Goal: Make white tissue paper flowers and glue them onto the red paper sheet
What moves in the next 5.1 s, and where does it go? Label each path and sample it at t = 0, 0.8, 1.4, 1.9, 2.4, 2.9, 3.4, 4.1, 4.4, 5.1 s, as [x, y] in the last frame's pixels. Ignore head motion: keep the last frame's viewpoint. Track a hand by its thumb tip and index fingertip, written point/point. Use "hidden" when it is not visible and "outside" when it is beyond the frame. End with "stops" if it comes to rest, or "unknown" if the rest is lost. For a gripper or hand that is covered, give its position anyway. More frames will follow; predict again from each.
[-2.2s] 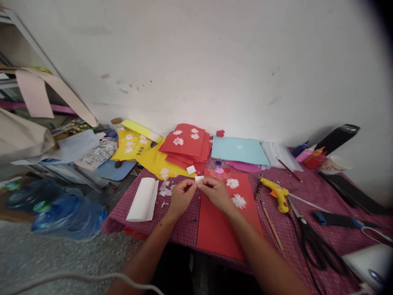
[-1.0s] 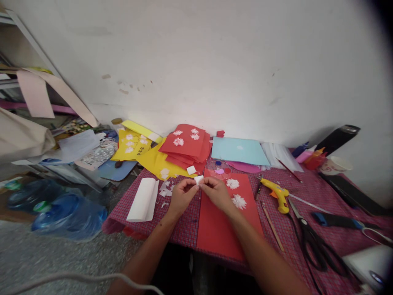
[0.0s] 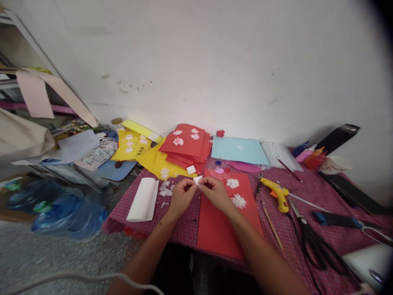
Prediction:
small folded white tissue square: [198, 180] [200, 183] [183, 174] [189, 176] [194, 180] [195, 181] [195, 182] [196, 184] [195, 184] [185, 179]
left hand: [196, 186]/[196, 187] [195, 186]/[196, 187] [182, 178]/[180, 179] [186, 180]/[186, 180] [193, 185]/[194, 185] [195, 184]/[196, 184] [194, 185]/[195, 186] [192, 186]/[192, 187] [191, 185]/[191, 187] [183, 181]/[180, 181]
right hand: [199, 186]/[199, 186] [206, 180]/[207, 184] [204, 179]/[203, 183] [201, 185]/[197, 184] [199, 186]/[195, 183] [200, 183]/[198, 186] [200, 183]/[199, 187] [201, 182]/[202, 186] [203, 180]/[204, 185] [207, 176]/[208, 181]

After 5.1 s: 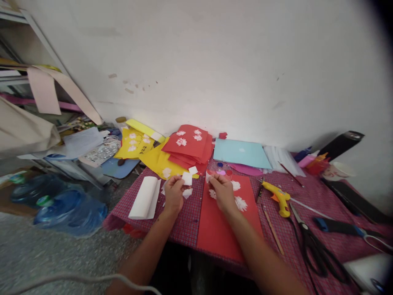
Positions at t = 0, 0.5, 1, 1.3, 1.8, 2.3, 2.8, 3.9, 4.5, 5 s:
small folded white tissue square: [187, 179] [185, 178] [197, 183] [197, 183] [198, 183] [196, 183] [182, 175] [198, 183] stops
left hand: [185, 181]/[182, 181] [183, 179]/[181, 181] [194, 185]/[194, 187] [195, 186]/[196, 185] [196, 186]/[196, 183] [195, 184]/[193, 182] [181, 178]/[177, 176] [197, 185]/[196, 183] stops
right hand: [210, 177]/[210, 182] [198, 190]/[194, 190] [200, 188]/[199, 182] [200, 188]/[198, 183] [202, 185]/[200, 185] [206, 179]/[206, 185] [204, 180]/[203, 186] [201, 188]/[199, 186] [203, 185]/[200, 189] [201, 187]/[200, 188]

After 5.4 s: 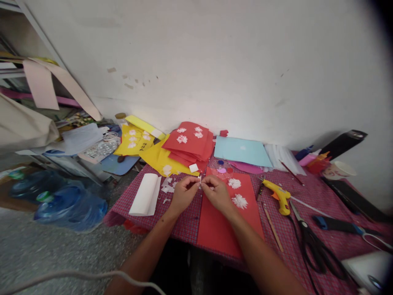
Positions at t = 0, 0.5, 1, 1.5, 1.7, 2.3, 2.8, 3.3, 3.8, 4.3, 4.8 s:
right hand: [203, 184]/[203, 187] [203, 183]/[202, 187] [203, 183]/[203, 187] [201, 185]/[201, 186] [203, 184]/[202, 186] [203, 184]/[202, 186] [203, 184]/[202, 187] [204, 182]/[204, 187] [202, 184]/[202, 185] [206, 181]/[207, 185] [211, 178]/[212, 181]

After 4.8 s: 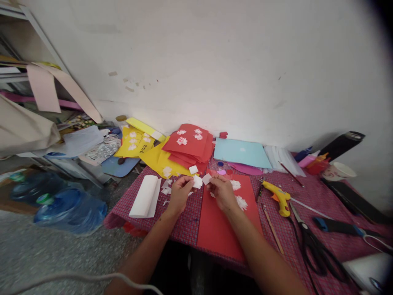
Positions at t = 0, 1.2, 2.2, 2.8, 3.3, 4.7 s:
right hand: [211, 179]/[212, 182] [202, 187]/[201, 186] [206, 181]/[207, 187] [207, 180]/[207, 185] [209, 179]/[208, 183] [203, 187]/[202, 183]

